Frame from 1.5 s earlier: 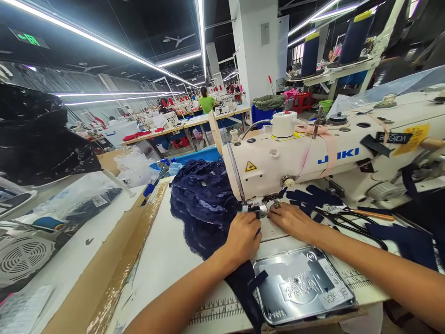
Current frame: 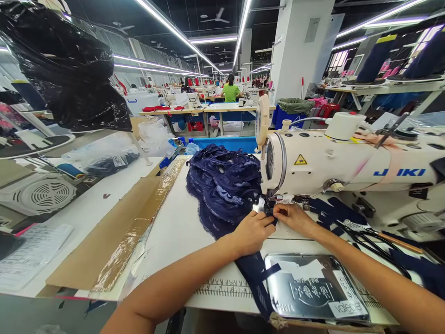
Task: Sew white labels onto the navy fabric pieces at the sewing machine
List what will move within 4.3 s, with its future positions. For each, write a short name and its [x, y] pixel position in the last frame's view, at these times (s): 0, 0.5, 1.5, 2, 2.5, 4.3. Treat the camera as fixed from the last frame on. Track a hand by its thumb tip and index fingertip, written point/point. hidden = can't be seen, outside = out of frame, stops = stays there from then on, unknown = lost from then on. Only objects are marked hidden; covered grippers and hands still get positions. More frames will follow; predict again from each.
navy fabric piece: [256, 217] [257, 215] [256, 210] [254, 208] [255, 211] [247, 201]
left hand: [266, 233]/[270, 231] [270, 229]/[271, 227] [273, 219]/[272, 216] [266, 219]/[267, 219] [260, 221]/[268, 217] [260, 211]/[261, 204]
right hand: [274, 214]/[276, 219] [281, 221]/[272, 221] [290, 213]/[270, 208] [283, 215]/[272, 210] [282, 216]/[271, 216] [277, 205]/[272, 210]

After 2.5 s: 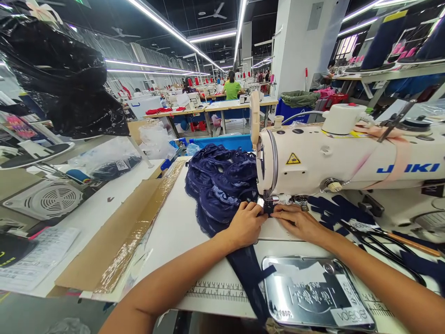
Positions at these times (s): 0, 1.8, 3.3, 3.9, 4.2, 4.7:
navy fabric piece: [253, 212] [245, 202] [249, 202] hidden hidden hidden
navy fabric piece: hidden [246, 255] [246, 255] [254, 251] [255, 232] [252, 221]
left hand: [258, 222]/[267, 218] [258, 212]/[259, 204] [257, 208]/[262, 204] [253, 248]/[251, 254] [269, 228]/[263, 241] [265, 237]/[271, 231]
right hand: [280, 217]/[270, 217] [276, 206]/[271, 210] [274, 207]/[274, 208] [288, 225]/[281, 220] [327, 222]/[323, 225] [288, 222]/[284, 226]

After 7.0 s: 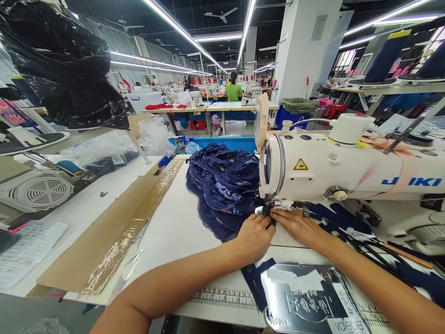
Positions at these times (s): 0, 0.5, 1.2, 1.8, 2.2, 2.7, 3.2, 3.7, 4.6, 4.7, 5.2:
navy fabric piece: [254, 219] [255, 216] [252, 214] [250, 210] [250, 210] [247, 203] [245, 202] [247, 202] [247, 204] hidden hidden
navy fabric piece: hidden hidden [253, 265] [253, 265] [253, 265] [253, 265] [253, 265] [253, 265] [253, 265] [256, 249] [251, 247]
left hand: [271, 233]/[271, 229] [272, 228]/[272, 223] [259, 224]/[266, 221] [258, 226]/[266, 223] [257, 224]/[266, 222] [254, 215]/[265, 215] [256, 212]/[259, 207] [256, 211]/[260, 208] [253, 227]/[261, 220] [246, 243]/[249, 240] [245, 241]/[243, 247]
right hand: [285, 221]/[268, 215] [286, 219]/[269, 213] [278, 221]/[268, 218] [280, 225]/[270, 222] [279, 223]/[270, 221] [275, 210]/[267, 210] [275, 213]/[270, 211] [274, 213]/[271, 212] [274, 211]/[272, 212] [274, 211]/[271, 211] [321, 214]/[318, 220]

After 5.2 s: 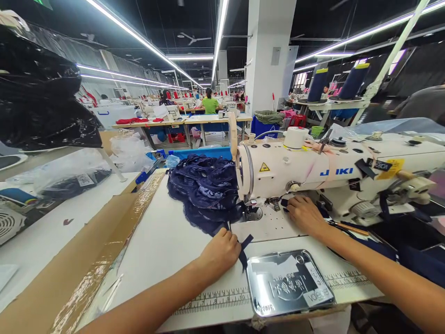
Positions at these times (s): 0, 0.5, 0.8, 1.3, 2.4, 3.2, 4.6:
navy fabric piece: [231, 239] [233, 231] [241, 220] [238, 218] [231, 220] [235, 218] [236, 212]
left hand: [231, 245]/[230, 252] [227, 239]/[234, 237] [249, 232]/[243, 240] [247, 234]/[250, 234] [247, 241]/[250, 239] [247, 233]/[250, 221] [238, 229]/[247, 220]
right hand: [292, 209]/[291, 215] [265, 219]/[262, 216] [264, 222]/[262, 227] [260, 220]/[260, 223] [254, 220]/[255, 226] [266, 222]/[252, 220] [260, 221]/[252, 217]

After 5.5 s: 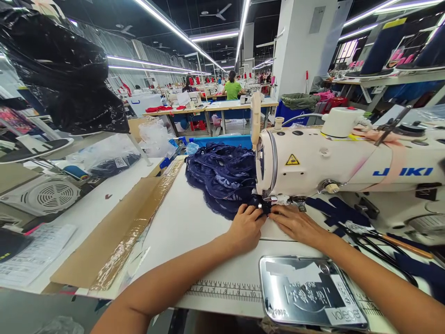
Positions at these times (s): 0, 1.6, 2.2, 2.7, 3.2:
navy fabric piece: [253, 209] [244, 198] stops
left hand: [259, 229]/[267, 218] [256, 210]/[255, 209] [255, 208]/[258, 204] stops

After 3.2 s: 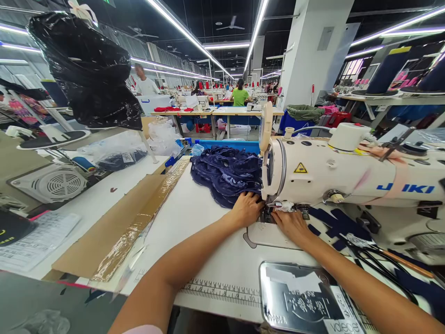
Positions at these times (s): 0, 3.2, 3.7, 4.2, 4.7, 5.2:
pile of navy fabric pieces: [227, 173] outside outside outside [115, 314] [141, 281]
black scissors: [375, 259] hidden hidden outside outside outside
left hand: [260, 210]/[261, 207] outside outside outside outside outside

